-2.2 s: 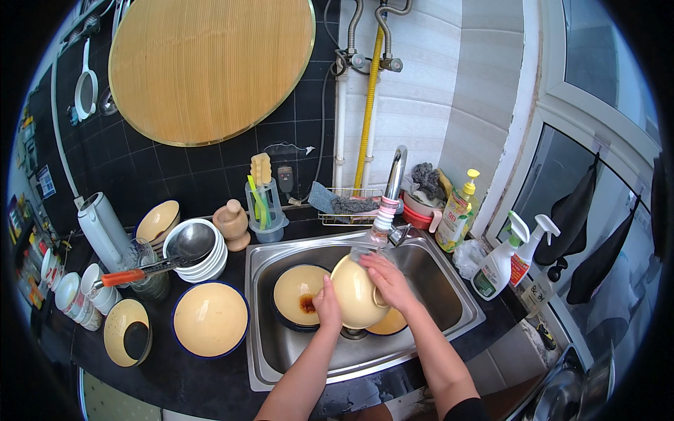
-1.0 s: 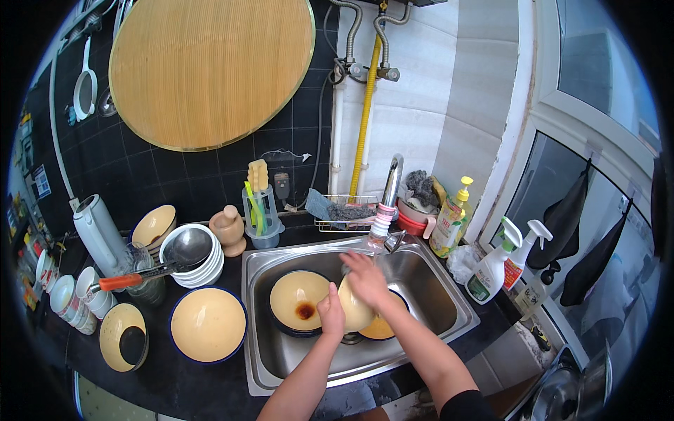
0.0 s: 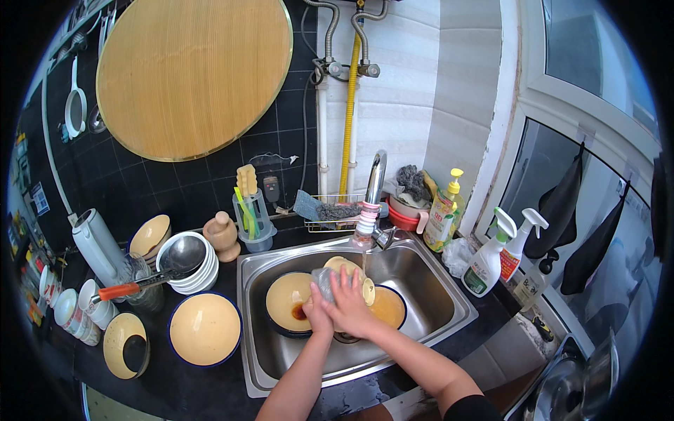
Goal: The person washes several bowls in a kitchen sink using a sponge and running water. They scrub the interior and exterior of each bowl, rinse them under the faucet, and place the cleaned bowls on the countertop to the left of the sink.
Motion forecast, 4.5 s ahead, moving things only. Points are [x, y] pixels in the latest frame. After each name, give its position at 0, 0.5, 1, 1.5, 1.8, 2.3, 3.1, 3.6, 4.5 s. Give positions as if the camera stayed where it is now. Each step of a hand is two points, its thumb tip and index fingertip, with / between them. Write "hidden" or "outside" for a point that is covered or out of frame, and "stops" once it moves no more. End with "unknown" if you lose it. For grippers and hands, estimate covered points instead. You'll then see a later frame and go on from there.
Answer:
large cream enamel bowl with dark rim: [345, 288] [346, 298] [354, 291] [363, 299] [360, 300] [357, 299] [356, 297] [345, 283] [348, 297]
grey scrubbing sponge cloth: [325, 282] [338, 262] hidden hidden hidden [373, 257] [321, 278] [385, 294] [352, 270]
left hand: [312, 285]/[330, 294] [321, 285]/[337, 295] [317, 282]/[334, 296] [325, 282]/[338, 293] [326, 282]/[337, 296] [326, 283]/[337, 297] [316, 285]/[330, 298] [300, 290]/[315, 286] [329, 283]/[337, 294]
right hand: [324, 303]/[336, 271] [338, 278]/[344, 259] [379, 266]/[369, 268] [392, 266]/[385, 274] [390, 269]/[392, 269] [376, 270]/[376, 268] [340, 290]/[333, 281] [386, 278]/[376, 278] [357, 282]/[358, 269]

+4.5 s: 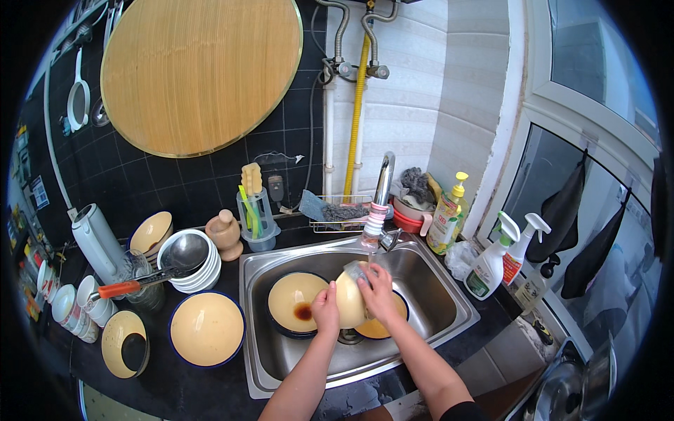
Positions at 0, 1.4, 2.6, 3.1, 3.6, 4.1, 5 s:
large cream enamel bowl with dark rim: [353, 298] [349, 285] [341, 281] [362, 282] [353, 281] [347, 282] [360, 285]
grey scrubbing sponge cloth: [357, 270] [374, 267] [380, 300] [399, 292] [393, 269] [387, 270] [351, 303]
left hand: [334, 284]/[342, 294] [312, 284]/[327, 283] [300, 290]/[315, 282] [325, 287]/[340, 281] [327, 287]/[340, 280] [318, 289]/[330, 281] [334, 287]/[336, 287]
right hand: [362, 283]/[363, 270] [384, 280]/[378, 257] [384, 277]/[373, 278] [401, 274]/[392, 275] [382, 276]/[391, 272] [380, 276]/[389, 276] [352, 314]/[351, 311]

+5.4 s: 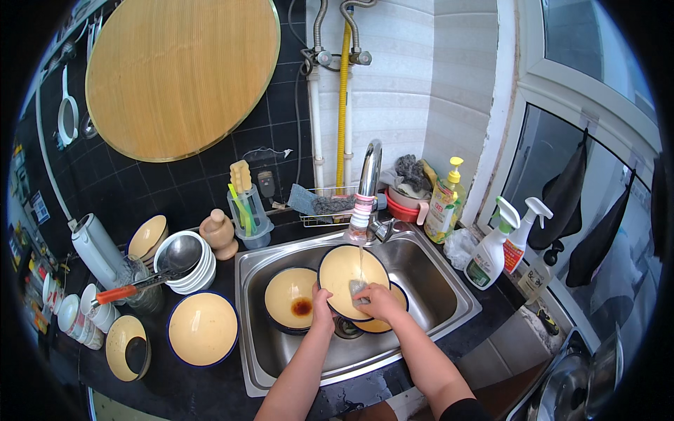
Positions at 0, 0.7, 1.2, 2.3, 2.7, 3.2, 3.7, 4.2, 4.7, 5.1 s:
large cream enamel bowl with dark rim: [353, 281] [366, 295] [367, 294] [361, 277] [365, 285] [341, 279] [314, 282] [279, 288] [222, 295] [202, 319]
grey scrubbing sponge cloth: [358, 289] [376, 272] [386, 263] [378, 315] stops
left hand: [331, 293]/[330, 280] [339, 294]/[345, 289] [342, 297]/[339, 281] [339, 298]/[336, 290] [338, 289]/[344, 304] [324, 277]/[310, 270] [300, 293]/[291, 257] [264, 299]/[253, 260] [183, 305]/[181, 299] [170, 325]/[172, 332]
right hand: [363, 308]/[360, 286] [386, 280]/[383, 272] [386, 276]/[385, 266] [394, 261]/[395, 254] [400, 264]/[396, 268] [357, 296]/[354, 293] [357, 291]/[356, 288] [362, 294]/[362, 290] [363, 297]/[363, 293] [367, 302]/[368, 296]

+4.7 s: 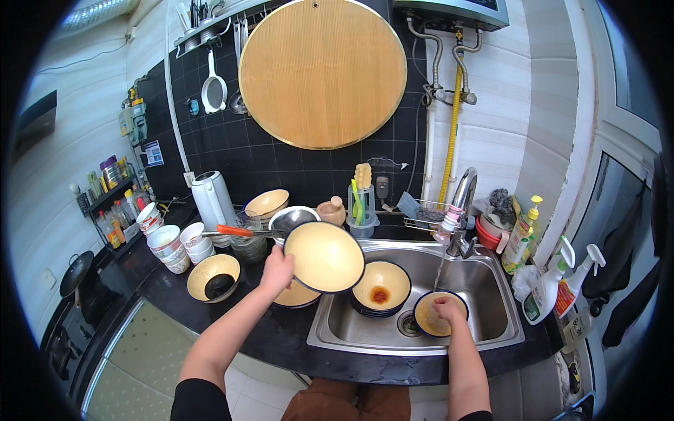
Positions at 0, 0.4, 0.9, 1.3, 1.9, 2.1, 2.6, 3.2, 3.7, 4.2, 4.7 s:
large cream enamel bowl with dark rim: [324, 257] [297, 274] stops
smaller cream enamel bowl with blue rim: [440, 313] [440, 313] [438, 311] [437, 302] [429, 300] [430, 297] [434, 296] [425, 283] [431, 290] [421, 285] [423, 279]
grey scrubbing sponge cloth: [436, 319] [436, 319] [436, 319] hidden hidden hidden [437, 300] [414, 301] [425, 288] [451, 286] [413, 303]
left hand: [288, 257]/[287, 252] [265, 272]/[262, 278] [264, 271]/[254, 268] [302, 267]/[301, 261] [420, 302]/[411, 313] [427, 285]/[429, 303] [422, 304]/[426, 291] [411, 297]/[417, 295] [418, 297]/[426, 299] [414, 294]/[418, 287] [407, 289]/[414, 289]
right hand: [432, 305]/[433, 303] [433, 311]/[436, 308] [428, 340]/[430, 333] [434, 323]/[433, 320] [442, 310]/[445, 301] [439, 317]/[440, 309] [436, 300]/[439, 293] [420, 308]/[416, 297] [430, 288]/[430, 277] [455, 293]/[456, 284] [410, 305]/[409, 296]

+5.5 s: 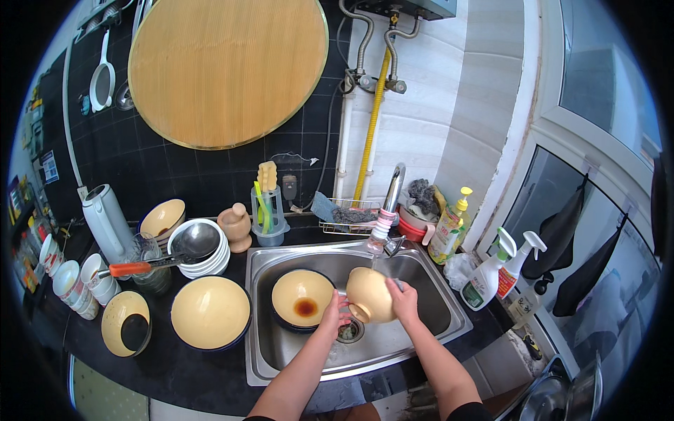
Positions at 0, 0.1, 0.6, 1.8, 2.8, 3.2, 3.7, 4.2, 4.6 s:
smaller cream enamel bowl with blue rim: [372, 295] [371, 295] [371, 299] [358, 295] [365, 288] [350, 283] [348, 281] [359, 288] [361, 285]
grey scrubbing sponge cloth: [398, 284] [406, 284] [410, 290] [340, 273] [352, 275] [345, 294] [345, 297] [391, 307] [393, 307]
left hand: [336, 290]/[346, 298] [337, 291]/[344, 298] [337, 291]/[346, 294] [332, 291]/[338, 291] [338, 291]/[348, 286] [328, 292]/[340, 287] stops
right hand: [388, 282]/[387, 288] [399, 278]/[392, 284] [403, 284]/[399, 286] [340, 285]/[342, 264] [341, 293]/[342, 275] [359, 306]/[349, 301] [354, 310]/[346, 306] [393, 289]/[391, 286] [397, 284]/[389, 282]

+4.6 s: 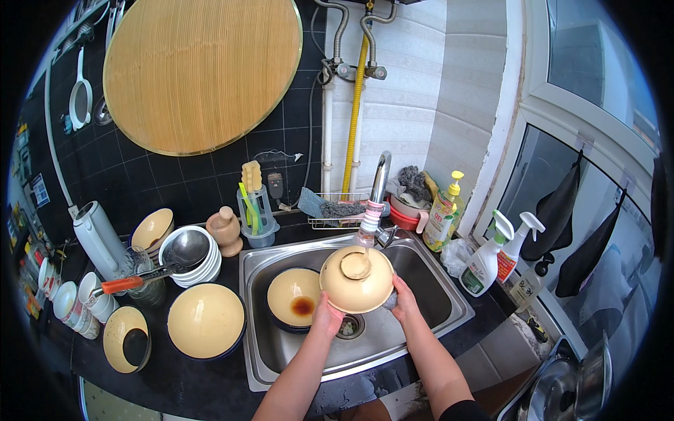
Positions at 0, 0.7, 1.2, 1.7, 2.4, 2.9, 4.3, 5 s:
smaller cream enamel bowl with blue rim: [357, 279] [349, 275] [358, 281] [361, 286] [345, 278] [347, 281] [334, 299] [311, 297]
grey scrubbing sponge cloth: [391, 300] [386, 303] [375, 302] [365, 302] [390, 326] [385, 332] stops
left hand: [322, 290]/[335, 283] [312, 287]/[330, 284] [345, 288]/[346, 289] [346, 300]/[343, 289] [332, 303]/[324, 284] [339, 307]/[341, 297] [320, 305]/[313, 277] [287, 312]/[285, 280]
right hand: [394, 276]/[385, 274] [388, 276]/[377, 274] [377, 287]/[374, 285] [367, 306]/[365, 299] [378, 302]/[381, 304] [382, 284]/[385, 270] [358, 305]/[353, 298] [362, 302]/[358, 296]

